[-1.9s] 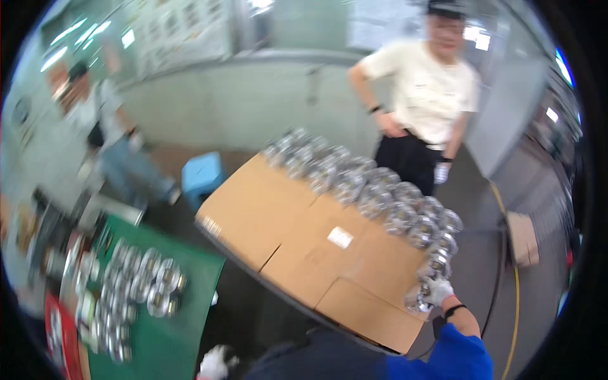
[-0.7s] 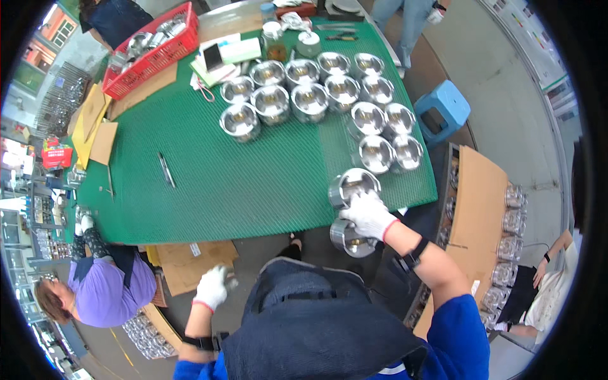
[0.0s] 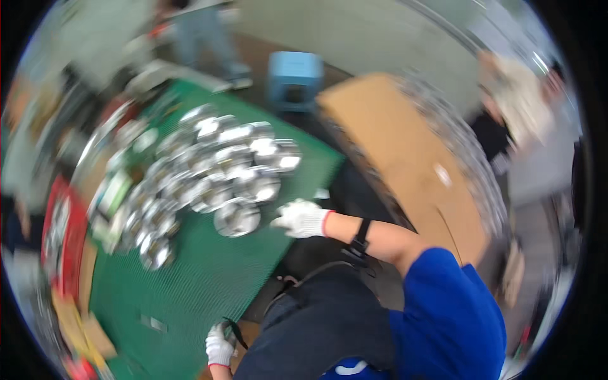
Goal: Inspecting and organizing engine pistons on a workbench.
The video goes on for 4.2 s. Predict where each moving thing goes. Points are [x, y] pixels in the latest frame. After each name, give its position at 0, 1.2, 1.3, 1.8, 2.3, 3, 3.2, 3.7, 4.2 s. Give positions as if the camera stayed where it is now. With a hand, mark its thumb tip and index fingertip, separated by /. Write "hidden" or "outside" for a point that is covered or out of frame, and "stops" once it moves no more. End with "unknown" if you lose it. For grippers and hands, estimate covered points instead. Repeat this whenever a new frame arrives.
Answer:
pair of metal pistons: hidden [502, 218] [501, 218] [484, 250] [480, 254] [474, 256] [448, 249] [315, 195] [309, 190]
pair of metal pistons: [487, 201] [487, 201] [487, 201] [489, 200] [483, 204] [379, 247] [306, 294] [241, 343] [214, 270]
left hand: [236, 334]/[227, 324] [454, 213]/[454, 206] [462, 208]/[463, 203] [488, 204]/[493, 206] [484, 208]/[483, 207] [378, 255]/[376, 246] [309, 296]/[306, 289] [249, 344]/[245, 338] [222, 269]/[219, 263]
right hand: [289, 231]/[279, 225] [493, 225]/[492, 213] [493, 226]/[491, 216] [475, 251]/[474, 250] [472, 258]/[470, 254] [472, 261]/[471, 251] [447, 252]/[442, 240] [314, 201]/[311, 190] [353, 220]/[344, 202]

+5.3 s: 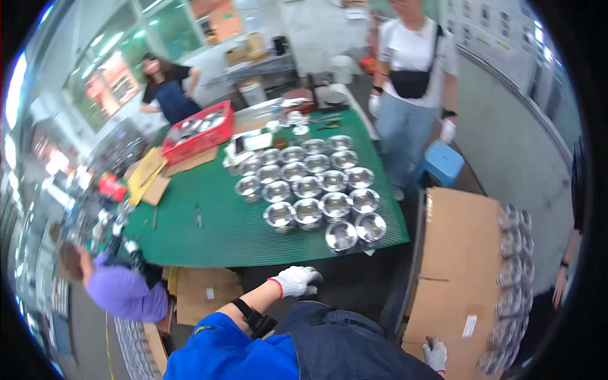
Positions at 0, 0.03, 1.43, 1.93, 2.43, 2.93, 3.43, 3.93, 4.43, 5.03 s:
pair of metal pistons: [496, 360] [496, 360] [496, 360] [496, 360] [496, 350] outside outside [428, 370] [297, 267] [290, 246]
pair of metal pistons: [508, 332] [508, 332] [508, 332] [508, 332] [508, 332] [504, 321] [452, 328] [258, 301] [205, 311] [225, 276]
left hand: [312, 291]/[315, 279] [308, 293]/[310, 281] [281, 231]/[296, 228] [403, 326]/[413, 325] [507, 311]/[514, 319] [505, 323]/[506, 326] [450, 336]/[456, 335] [264, 305]/[268, 300] [206, 314]/[212, 308] [229, 278]/[232, 274]
right hand: [423, 345]/[428, 338] [424, 339]/[429, 331] [389, 337]/[392, 331] [462, 378]/[467, 370] [496, 350]/[503, 338] outside outside [424, 379]/[428, 368] [298, 280]/[298, 276] [298, 255]/[294, 255]

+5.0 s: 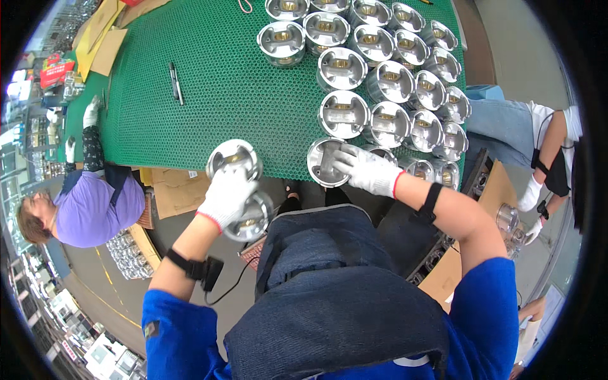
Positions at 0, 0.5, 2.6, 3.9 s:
pair of metal pistons: [240, 190] [288, 106] stops
pair of metal pistons: hidden hidden [475, 277] [378, 253]
left hand: [248, 197]/[252, 187] [299, 114]/[306, 103] [277, 311]/[269, 301] [220, 241]/[216, 229]
right hand: [358, 178]/[350, 173] [410, 228]/[406, 219] [477, 279]/[483, 272] [359, 284]/[353, 272]

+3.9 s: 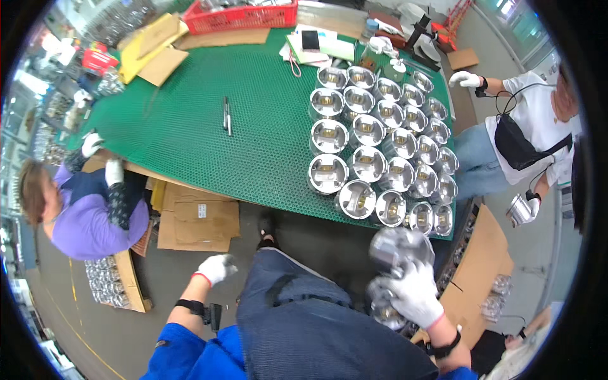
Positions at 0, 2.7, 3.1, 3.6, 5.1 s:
pair of metal pistons: [397, 275] hidden hidden hidden [300, 81]
pair of metal pistons: [493, 307] [493, 307] [493, 307] [490, 313] [436, 326]
pair of metal pistons: [502, 285] [502, 285] [502, 285] [496, 292] [373, 269]
left hand: [235, 269]/[232, 259] [460, 334]/[468, 333] [495, 288]/[497, 291] [499, 288]/[499, 297] [374, 281]/[378, 271]
right hand: [388, 295]/[383, 283] [406, 347]/[411, 343] [440, 359]/[444, 355] [488, 316]/[493, 313] [427, 339]/[429, 327]

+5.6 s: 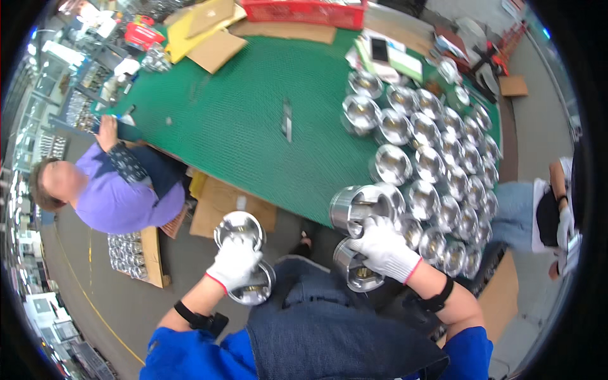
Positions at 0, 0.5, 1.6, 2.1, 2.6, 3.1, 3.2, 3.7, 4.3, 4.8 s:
pair of metal pistons: [362, 236] [360, 176] [357, 167] stops
pair of metal pistons: [245, 258] [223, 224] [336, 84] [331, 80] stops
narrow cardboard strip: outside outside outside outside outside outside outside outside [327, 183] [189, 43]
left hand: [254, 269]/[256, 259] [238, 246]/[239, 237] [332, 102]/[344, 91] [309, 204]/[324, 198] [377, 267]/[390, 259] [443, 327]/[443, 318] [451, 332]/[445, 318] [454, 358]/[444, 356] [256, 240]/[256, 222] [176, 87]/[188, 79]
right hand: [365, 254]/[360, 248] [355, 189]/[354, 182] [369, 188]/[373, 171] [415, 283]/[417, 277] outside/[378, 375] outside outside outside [443, 320]/[433, 298] [401, 313]/[398, 306]

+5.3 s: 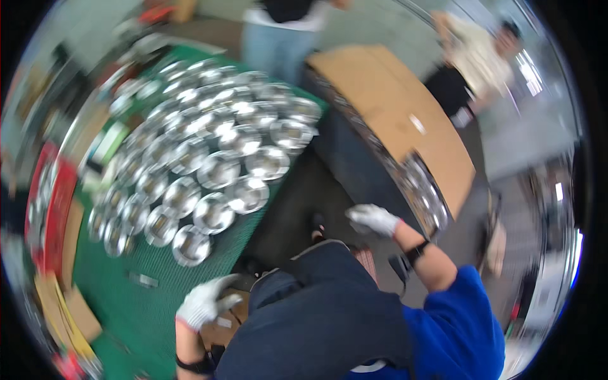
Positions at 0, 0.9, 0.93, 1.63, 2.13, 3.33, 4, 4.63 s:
large labelled cardboard sheet: [380, 104] [385, 103] [384, 102] [447, 136] [453, 148] [480, 167] [466, 210] [463, 200]
cardboard sheet with red print: [424, 96] [424, 96] [424, 96] [424, 96] [424, 96] [403, 120] [435, 174] [418, 182]
left hand: [236, 296]/[232, 273] [339, 164]/[328, 159] [340, 161]/[329, 157] [380, 112]/[379, 116] [417, 142]/[412, 139] [419, 148]/[415, 152] [403, 190]/[417, 183] [418, 158]/[409, 154]
right hand: [355, 218]/[350, 214] [401, 148]/[402, 157] [402, 148]/[402, 156] [480, 207]/[473, 205] [476, 211]/[471, 212] [477, 226]/[470, 222] [413, 215]/[404, 213] [454, 233]/[452, 239]

